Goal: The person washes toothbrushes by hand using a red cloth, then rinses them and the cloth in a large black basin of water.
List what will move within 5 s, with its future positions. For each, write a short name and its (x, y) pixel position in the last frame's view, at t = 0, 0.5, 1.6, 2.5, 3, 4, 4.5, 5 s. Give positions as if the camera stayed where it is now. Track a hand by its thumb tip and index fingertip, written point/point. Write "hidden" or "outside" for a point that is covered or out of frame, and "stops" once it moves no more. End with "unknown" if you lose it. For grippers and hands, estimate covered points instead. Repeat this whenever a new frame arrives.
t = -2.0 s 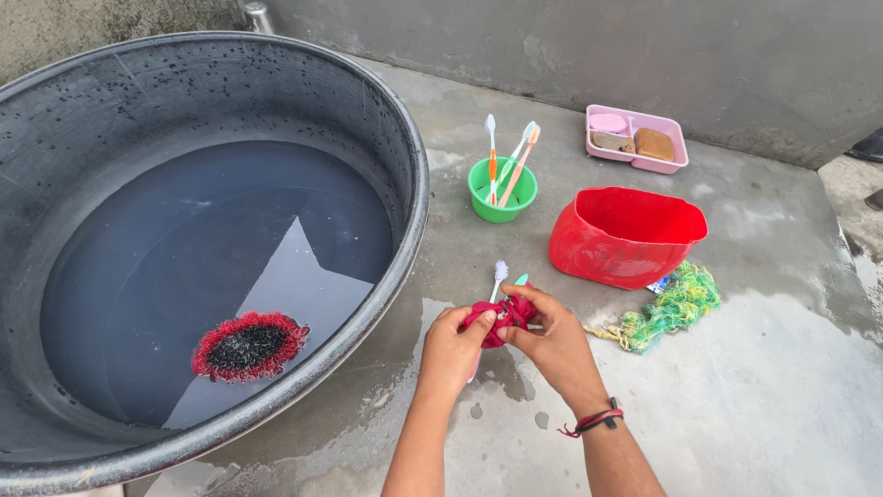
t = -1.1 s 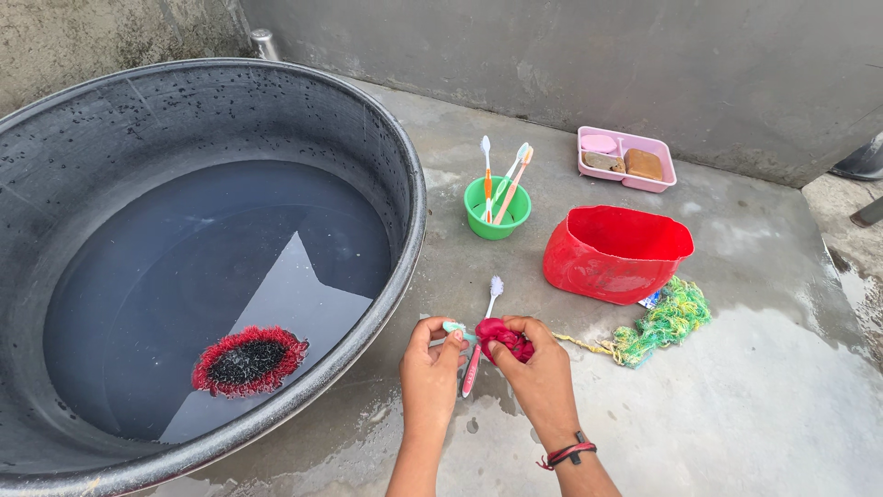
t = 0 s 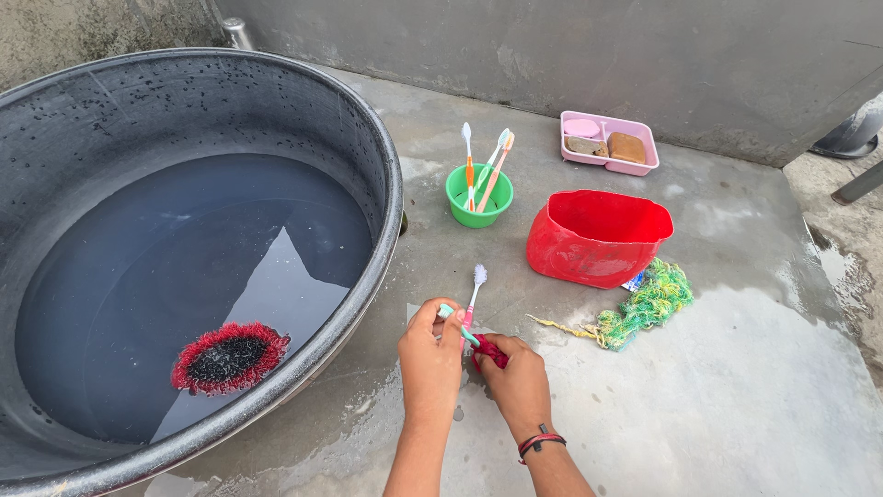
red cloth: (488, 352) (482, 341) (502, 338) (510, 346) (509, 340) (449, 330) (449, 322) (443, 373)
teal toothbrush: (462, 331) (455, 322) (464, 326) (487, 331) stops
pink and white toothbrush: (466, 322) (466, 322) (466, 322) (464, 325) (449, 330) (453, 346) stops
left hand: (462, 309)/(463, 311) (449, 315)/(458, 298) (456, 311)/(463, 295) (467, 367)/(450, 353) (444, 371)/(446, 375) (446, 393)/(454, 381) stops
right hand: (483, 355)/(483, 340) (470, 342)/(471, 328) (495, 331)/(493, 323) (506, 341)/(511, 336) (502, 337)/(510, 331) (454, 330)/(443, 323) (459, 323)/(445, 313) (450, 379)/(437, 364)

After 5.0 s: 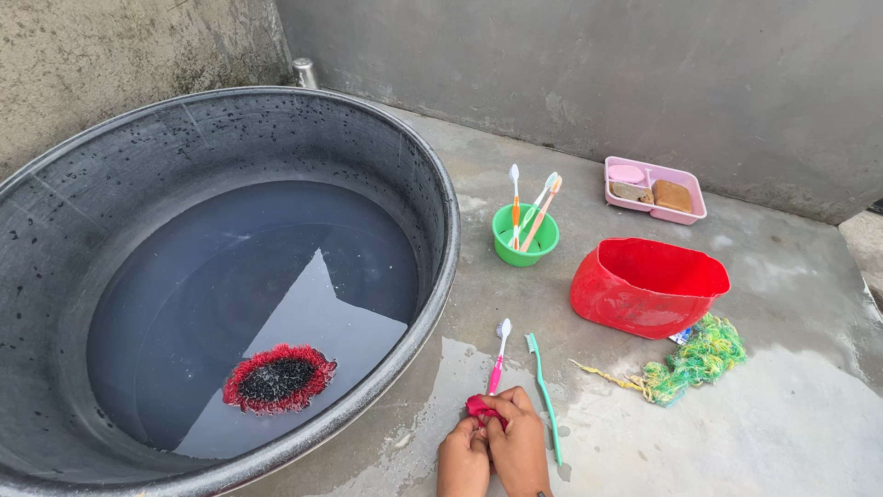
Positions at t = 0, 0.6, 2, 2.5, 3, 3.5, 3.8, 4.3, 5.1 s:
red cloth: (484, 410) (489, 352) (486, 382) (503, 327) (502, 329) (488, 389) (497, 414) (497, 413) (517, 413)
pink and white toothbrush: (494, 382) (491, 381) (493, 387) (499, 380) (495, 383) (498, 382) (491, 381) (488, 382) (511, 390)
left hand: (482, 428)/(487, 418) (476, 429)/(485, 421) (479, 430)/(485, 422) (483, 424)/(488, 414) (485, 423)/(487, 417) (483, 423)/(485, 419) (475, 422)/(483, 420) (494, 444)/(491, 446) (487, 342)/(488, 355)
right hand: (491, 417)/(479, 400) (492, 352)/(482, 344) (489, 389)/(484, 377) (507, 329)/(503, 321) (505, 333)/(503, 324) (492, 396)/(483, 383) (496, 409)/(496, 400) (495, 410)/(499, 390) (513, 424)/(518, 385)

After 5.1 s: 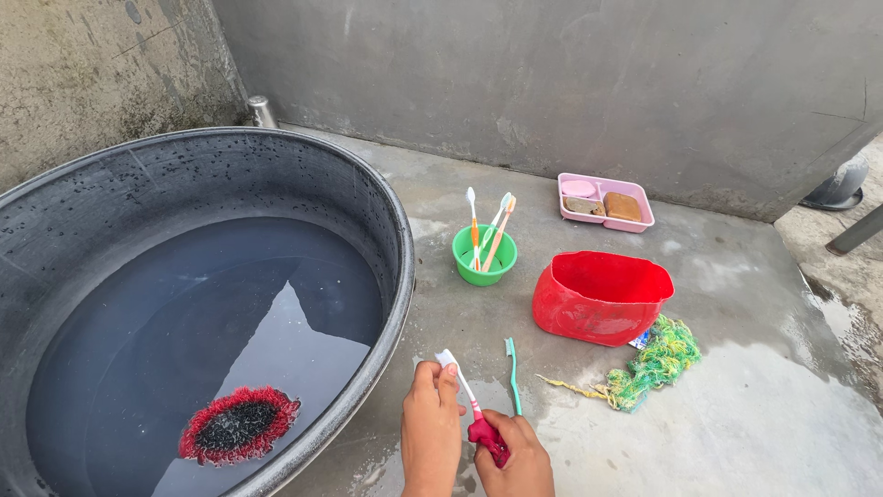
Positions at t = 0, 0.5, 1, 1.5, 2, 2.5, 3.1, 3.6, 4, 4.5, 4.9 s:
red cloth: (487, 438) (480, 447) (485, 446) (477, 459) (479, 457) (477, 458) (469, 458) (472, 452) (477, 446) (483, 448) (486, 441)
pink and white toothbrush: (477, 416) (472, 422) (476, 425) (466, 430) (466, 427) (464, 428) (464, 429) (469, 425) (467, 426) (476, 420) (475, 424)
left hand: (448, 371)/(451, 384) (433, 371)/(447, 385) (433, 355)/(445, 369) (420, 363)/(429, 380) (454, 361)/(459, 345) (445, 365)/(461, 361) (441, 359)/(465, 362) (458, 370)/(451, 348) (425, 359)/(447, 360) (435, 368)/(457, 355) (458, 361)/(465, 363)
right hand: (484, 450)/(486, 409) (478, 451)/(471, 431) (483, 448)/(475, 423) (473, 453)/(467, 448) (475, 443)/(469, 448) (472, 447)/(468, 438) (471, 455)/(463, 442) (473, 448)/(470, 436) (473, 451)/(469, 431) (480, 438)/(470, 441) (478, 441)/(470, 429)

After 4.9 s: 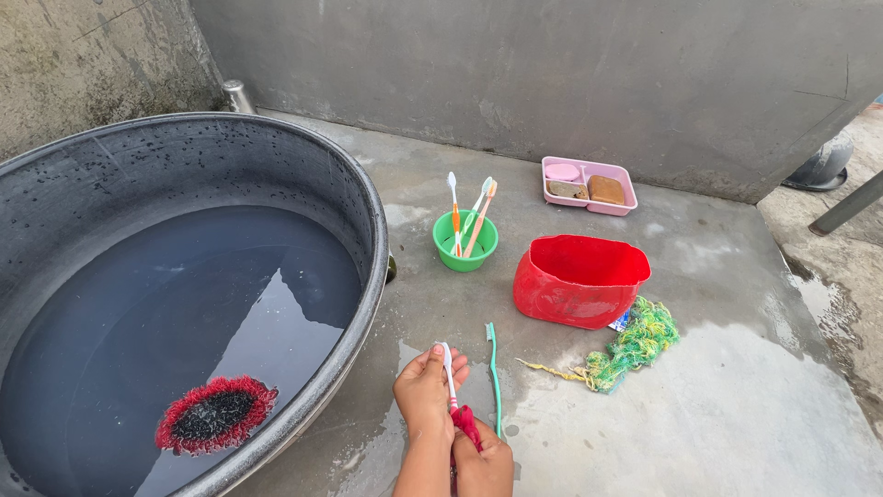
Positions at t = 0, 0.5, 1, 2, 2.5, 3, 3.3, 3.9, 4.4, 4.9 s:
red cloth: (466, 427) (472, 423) (474, 433) (479, 431) (480, 424) (473, 425) (466, 427) (464, 430) (477, 423) (483, 431)
pink and white toothbrush: (455, 410) (458, 409) (467, 401) (474, 398) (476, 396) (468, 396) (457, 394) (455, 403) (467, 393) (466, 398)
left hand: (438, 348)/(445, 350) (414, 361)/(426, 359) (413, 341)/(439, 336) (438, 396)/(393, 358) (430, 371)/(414, 359) (451, 339)/(450, 358) (431, 338)/(439, 360) (426, 345)/(434, 337) (443, 320)/(444, 346) (432, 335)/(442, 359)
right hand: (458, 427)/(451, 415) (460, 424)/(450, 416) (471, 418)/(459, 411) (476, 413)/(465, 407) (478, 414)/(469, 406) (469, 416)/(461, 416) (463, 412)/(455, 419) (459, 418)/(450, 422) (472, 413)/(462, 409) (479, 414)/(458, 407)

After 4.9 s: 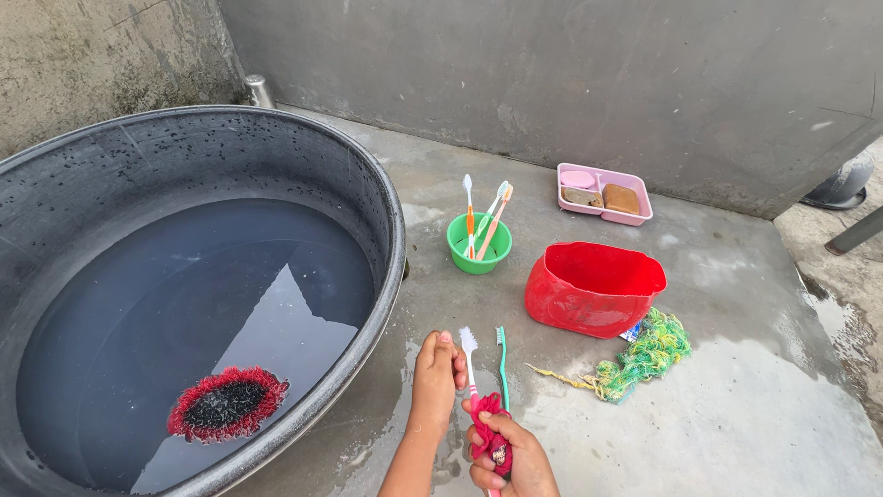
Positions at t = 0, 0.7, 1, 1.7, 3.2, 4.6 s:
red cloth: (491, 431) (487, 432) (488, 430) (474, 438) (481, 431) (465, 439)
pink and white toothbrush: (475, 398) (471, 400) (469, 398) (461, 409) (468, 398) (455, 413)
left hand: (444, 333)/(453, 357) (459, 343)/(455, 363) (452, 353)/(455, 372) (432, 348)/(434, 368) (452, 338)/(449, 359) (425, 342)/(439, 351)
right hand: (487, 413)/(466, 405) (483, 419)/(465, 414) (485, 416)/(463, 408) (468, 424)/(455, 420) (476, 417)/(462, 411) (462, 430)/(454, 430)

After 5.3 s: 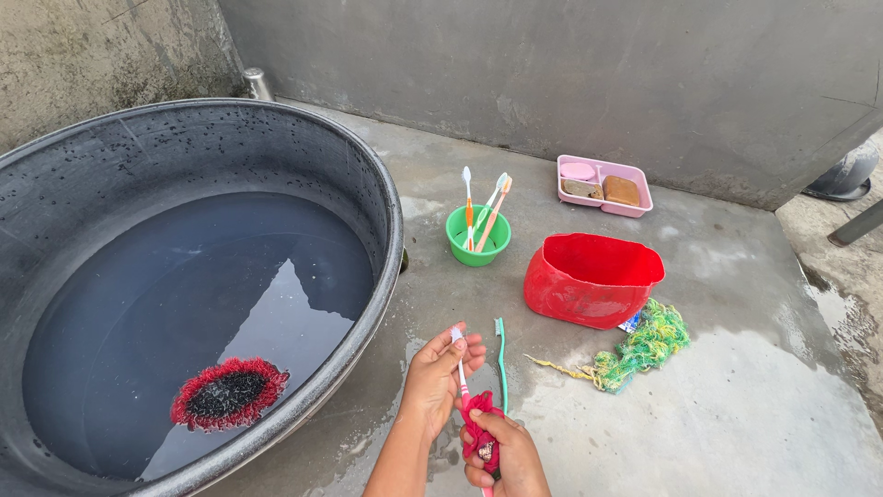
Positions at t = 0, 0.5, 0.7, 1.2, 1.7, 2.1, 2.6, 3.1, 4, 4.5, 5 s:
pink and white toothbrush: (466, 398) (468, 399) (462, 403) (463, 403) (476, 392) (464, 398) (468, 398) (461, 400) (463, 397) (476, 392) (448, 401)
left hand: (459, 340)/(466, 327) (444, 333)/(459, 357) (437, 330)/(458, 359) (461, 365)/(464, 337) (466, 345)/(454, 357) (456, 346)/(454, 362) (427, 332)/(444, 353) (440, 339)/(443, 359) (431, 332)/(435, 355) (401, 334)/(440, 329) (442, 366)/(456, 369)
right hand: (478, 411)/(460, 406) (468, 414)/(459, 426) (467, 416)/(458, 424) (473, 416)/(468, 423) (479, 408)/(470, 409) (478, 412)/(456, 406) (481, 408)/(459, 403) (471, 407)/(450, 408) (466, 407)/(454, 410) (482, 400)/(464, 398) (476, 406)/(465, 415)

